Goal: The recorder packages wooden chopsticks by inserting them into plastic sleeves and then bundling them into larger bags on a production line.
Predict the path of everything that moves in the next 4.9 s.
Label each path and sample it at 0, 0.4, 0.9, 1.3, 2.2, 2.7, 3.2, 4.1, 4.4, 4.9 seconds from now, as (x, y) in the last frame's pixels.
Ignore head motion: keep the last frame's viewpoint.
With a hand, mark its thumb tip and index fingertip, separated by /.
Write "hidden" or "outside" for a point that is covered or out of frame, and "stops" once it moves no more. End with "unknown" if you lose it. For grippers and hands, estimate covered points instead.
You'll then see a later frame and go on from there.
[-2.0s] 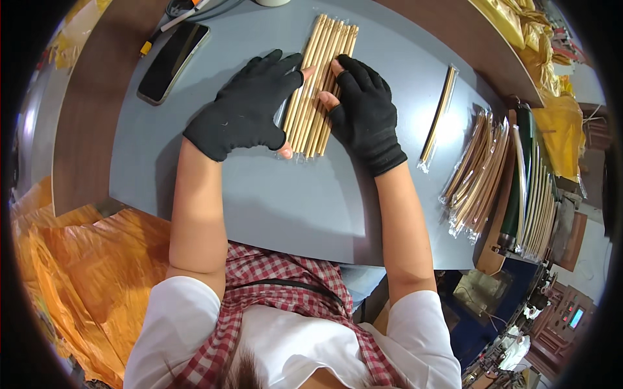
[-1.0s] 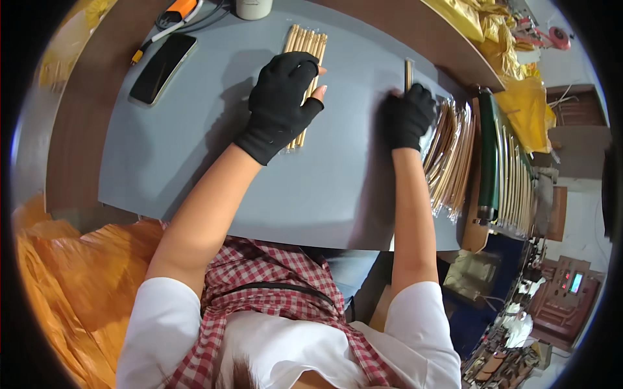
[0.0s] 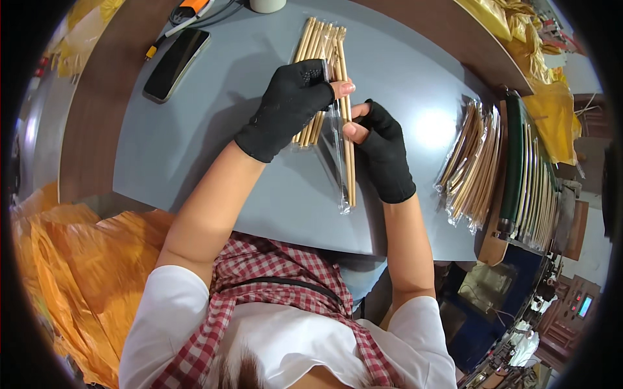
wooden chopsticks in clear sleeve: (346, 119) (344, 121) (344, 123) (334, 110) (347, 94) (333, 86) stops
left hand: (350, 86)/(345, 87) (347, 90)/(344, 86) (345, 83)/(348, 84) (326, 67)/(324, 69) (326, 98)/(329, 65) (320, 88)/(328, 65) (319, 88)/(329, 66) (287, 145)/(315, 74) (305, 120)/(306, 60) (348, 90)/(346, 68)
right hand: (346, 126)/(346, 122) (351, 125)/(349, 125) (349, 126)/(345, 129) (345, 131)/(342, 130) (345, 104)/(344, 90) (341, 97)/(337, 86) (332, 98)/(331, 78) (332, 105)/(327, 85) (340, 103)/(342, 79) (478, 155)/(492, 153)

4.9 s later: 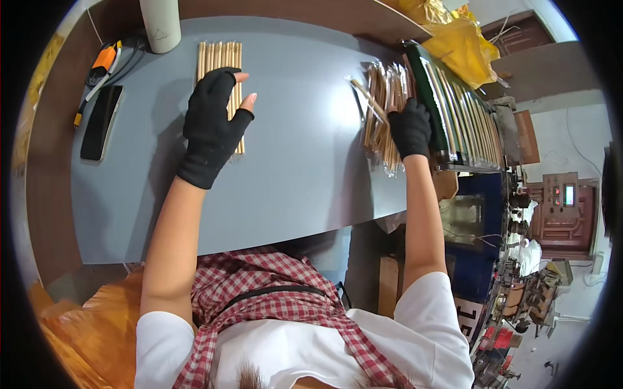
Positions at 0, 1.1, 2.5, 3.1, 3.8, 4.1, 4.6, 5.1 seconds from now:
wooden chopsticks in clear sleeve: (382, 113) (248, 115) (249, 119) (245, 121) (263, 107) (255, 101) (242, 97) (245, 96)
left hand: (249, 95)/(241, 77) (235, 83)/(239, 78) (235, 88)/(237, 83) (234, 84)/(233, 88) (234, 104)/(226, 77) (236, 104)/(228, 82) (233, 106)/(231, 85) (231, 98)/(226, 84)
right hand: (392, 109)/(405, 101) (264, 96)/(255, 110) (255, 120)/(252, 127) (253, 121)/(251, 129) (266, 103)/(268, 94) (253, 103)/(251, 92) (247, 102)/(247, 92) (284, 94)/(285, 84)

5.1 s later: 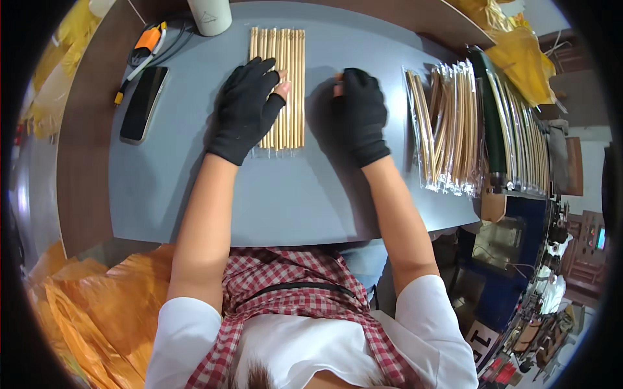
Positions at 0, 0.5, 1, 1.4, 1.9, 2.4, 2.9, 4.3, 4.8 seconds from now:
wooden chopsticks in clear sleeve: (426, 127) (418, 126) (302, 107) (295, 109) (298, 107) (291, 113) (303, 102) (299, 109) (304, 109)
left hand: (287, 87)/(282, 72) (289, 77)/(283, 64) (302, 80)/(302, 80) (286, 77)/(279, 75) (284, 76)/(280, 72) (291, 78)/(285, 76) (276, 64)/(286, 69) (295, 78)/(283, 81) (297, 82)/(287, 90)
right hand: (344, 88)/(346, 78) (417, 105)/(423, 104) (307, 102)/(308, 104) (301, 118)/(307, 119) (305, 113)/(309, 119) (304, 119)/(304, 121) (308, 114)/(305, 117) (306, 114)/(310, 120) (310, 116)/(312, 116)

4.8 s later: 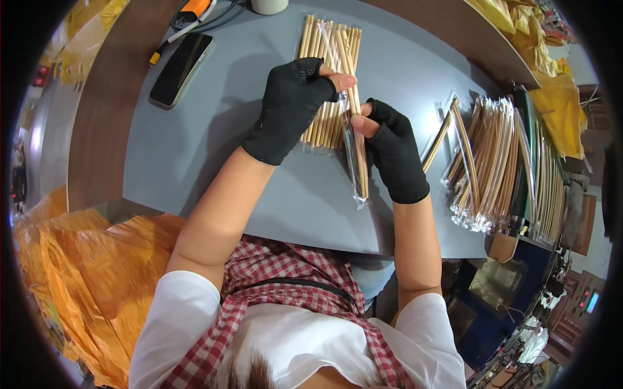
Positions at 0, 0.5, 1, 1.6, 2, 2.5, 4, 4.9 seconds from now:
wooden chopsticks in clear sleeve: (355, 112) (361, 117) (357, 120) (353, 122) (348, 123) (336, 110) (375, 93) (356, 92)
left hand: (350, 83)/(338, 88) (356, 87)/(349, 91) (354, 81)/(347, 82) (342, 70)/(340, 70) (333, 66)/(335, 64) (319, 54)/(319, 58) (355, 110)/(358, 86) (341, 100)/(346, 87)
right hand: (356, 119)/(358, 120) (358, 123)/(359, 119) (359, 126)/(360, 122) (354, 130)/(355, 125) (349, 133)/(349, 129) (343, 143)/(346, 136) (381, 103)/(385, 88) (360, 111)/(355, 93)

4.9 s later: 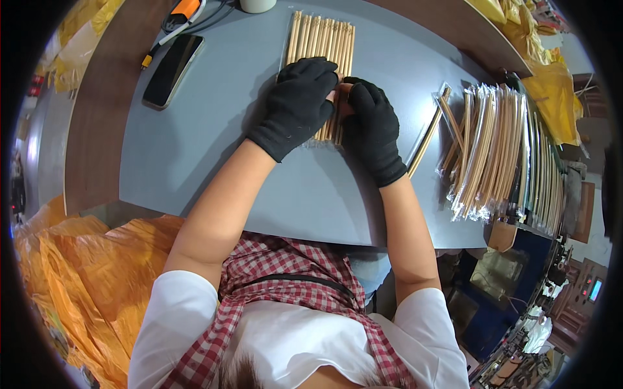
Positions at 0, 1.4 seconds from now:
left hand: (331, 93)/(335, 81) (341, 76)/(339, 71)
right hand: (349, 104)/(344, 86) (352, 103)/(349, 107)

